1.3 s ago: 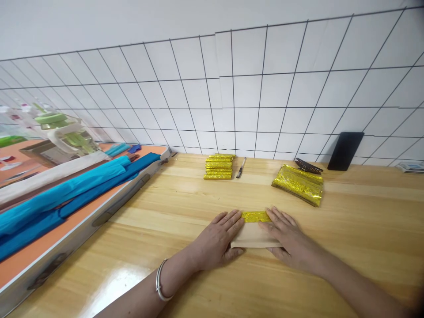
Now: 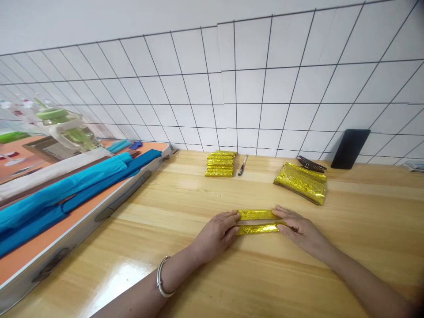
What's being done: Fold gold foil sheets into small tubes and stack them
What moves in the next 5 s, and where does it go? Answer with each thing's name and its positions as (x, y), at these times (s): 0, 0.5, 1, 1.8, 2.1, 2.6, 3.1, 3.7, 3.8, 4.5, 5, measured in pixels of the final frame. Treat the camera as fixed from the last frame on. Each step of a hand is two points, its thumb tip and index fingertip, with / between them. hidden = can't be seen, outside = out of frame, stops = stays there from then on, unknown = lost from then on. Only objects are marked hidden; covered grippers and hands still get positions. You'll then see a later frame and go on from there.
left hand: (238, 228)/(244, 218) (239, 227)/(237, 229) (240, 227)/(246, 222) (239, 228)/(245, 224) (235, 242)/(246, 224) (242, 260)/(246, 223) (245, 266)/(246, 224) (238, 267)/(247, 227) (236, 258)/(246, 227) (287, 248)/(273, 211) (265, 255)/(261, 216)
right hand: (280, 228)/(272, 225) (279, 228)/(280, 229) (279, 227)/(270, 214) (281, 228)/(268, 221) (283, 231)/(268, 221) (283, 233)/(268, 221) (276, 238)/(267, 222) (274, 257)/(269, 223) stops

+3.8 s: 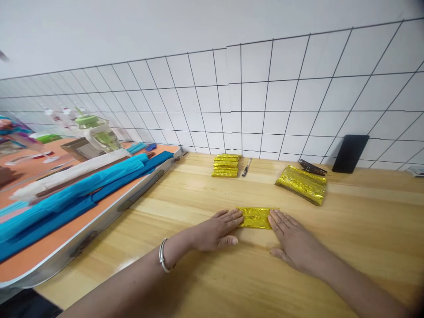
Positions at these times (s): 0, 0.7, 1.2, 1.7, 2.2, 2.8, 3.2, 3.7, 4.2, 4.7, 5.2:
left hand: (237, 244)/(247, 219) (283, 239)/(272, 208) (264, 244)/(261, 211) (261, 251)/(265, 217) (262, 252)/(265, 218) (262, 252)/(267, 221) (262, 256)/(270, 226) (265, 267)/(271, 227) (265, 267)/(272, 226) (252, 233)/(256, 211) (252, 232)/(256, 211)
right hand: (272, 249)/(269, 219) (273, 248)/(270, 218) (273, 248)/(269, 219) (273, 245)/(269, 218) (261, 260)/(262, 228) (281, 253)/(278, 230) (274, 265)/(277, 241) (271, 273)/(276, 246) (268, 240)/(267, 216) (268, 244)/(266, 217) (269, 240)/(264, 218)

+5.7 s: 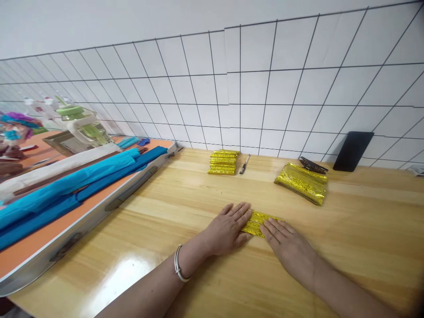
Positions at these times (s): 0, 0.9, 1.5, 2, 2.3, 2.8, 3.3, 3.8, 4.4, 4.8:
gold foil sheet: (258, 224) (260, 225) (261, 226) (263, 231) (259, 229) (253, 230) (250, 225) (250, 223) (262, 229) (259, 230)
left hand: (250, 237)/(255, 212) (247, 240)/(257, 219) (259, 232)/(261, 210) (258, 235)/(261, 213) (259, 238)/(261, 215) (264, 204)/(264, 190) (268, 209)/(262, 192) (256, 209)/(251, 193) (251, 216)/(255, 204) (252, 217)/(255, 206)
right hand: (278, 240)/(263, 229) (268, 242)/(261, 230) (262, 252)/(260, 231) (269, 210)/(260, 200) (276, 208)/(265, 195) unknown

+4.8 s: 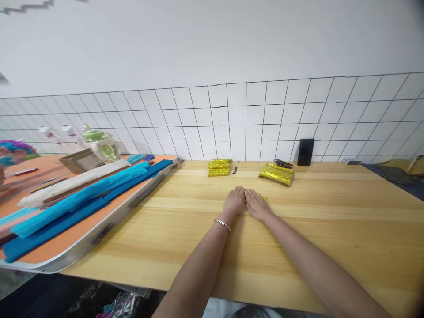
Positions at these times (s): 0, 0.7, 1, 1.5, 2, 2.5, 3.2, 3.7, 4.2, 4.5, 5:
gold foil sheet: (250, 204) (246, 200) (245, 201) (246, 200) (247, 201) (247, 200) (247, 201) (256, 205) stops
left hand: (244, 196)/(246, 190) (243, 201)/(244, 190) (237, 194)/(238, 188) (264, 185)/(261, 181) (258, 199)/(256, 188) (243, 207)/(244, 195) (246, 215)/(244, 200) (258, 228)/(258, 211) (259, 231)/(261, 216) stops
right hand: (247, 201)/(246, 191) (249, 206)/(249, 193) (250, 206)/(250, 193) (251, 206)/(249, 193) (252, 206)/(250, 190) (249, 206)/(249, 192) (253, 208)/(246, 196) (258, 199)/(254, 190) (258, 199)/(254, 191) (258, 200)/(253, 191) (254, 199)/(250, 190)

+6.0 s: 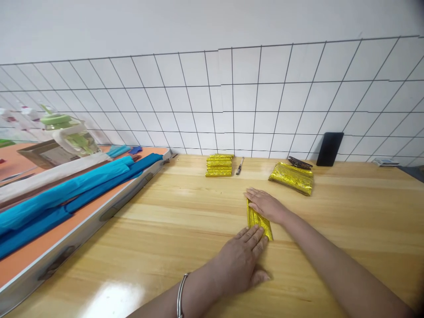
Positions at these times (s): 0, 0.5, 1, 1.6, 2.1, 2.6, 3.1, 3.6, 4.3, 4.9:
right hand: (250, 205)/(245, 194) (250, 205)/(245, 194) (257, 197)/(251, 188) (251, 210)/(246, 196) stops

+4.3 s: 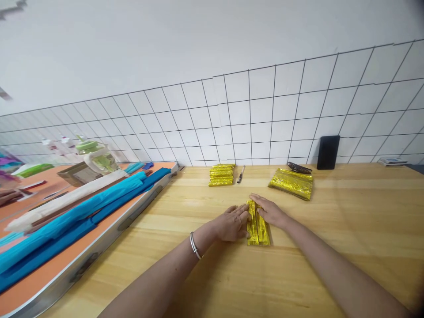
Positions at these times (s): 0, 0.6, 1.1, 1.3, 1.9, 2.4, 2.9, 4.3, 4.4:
left hand: (248, 237)/(250, 220) (246, 235)/(252, 213) (246, 234)/(254, 212) (246, 233)/(255, 211) (246, 232)/(257, 215) stops
right hand: (260, 210)/(250, 196) (256, 209)/(252, 197) (259, 219)/(254, 202) (260, 218)/(255, 200) (259, 223)/(254, 203) (261, 229)/(255, 203) (264, 236)/(255, 206) (263, 212)/(258, 191) (262, 206)/(259, 189)

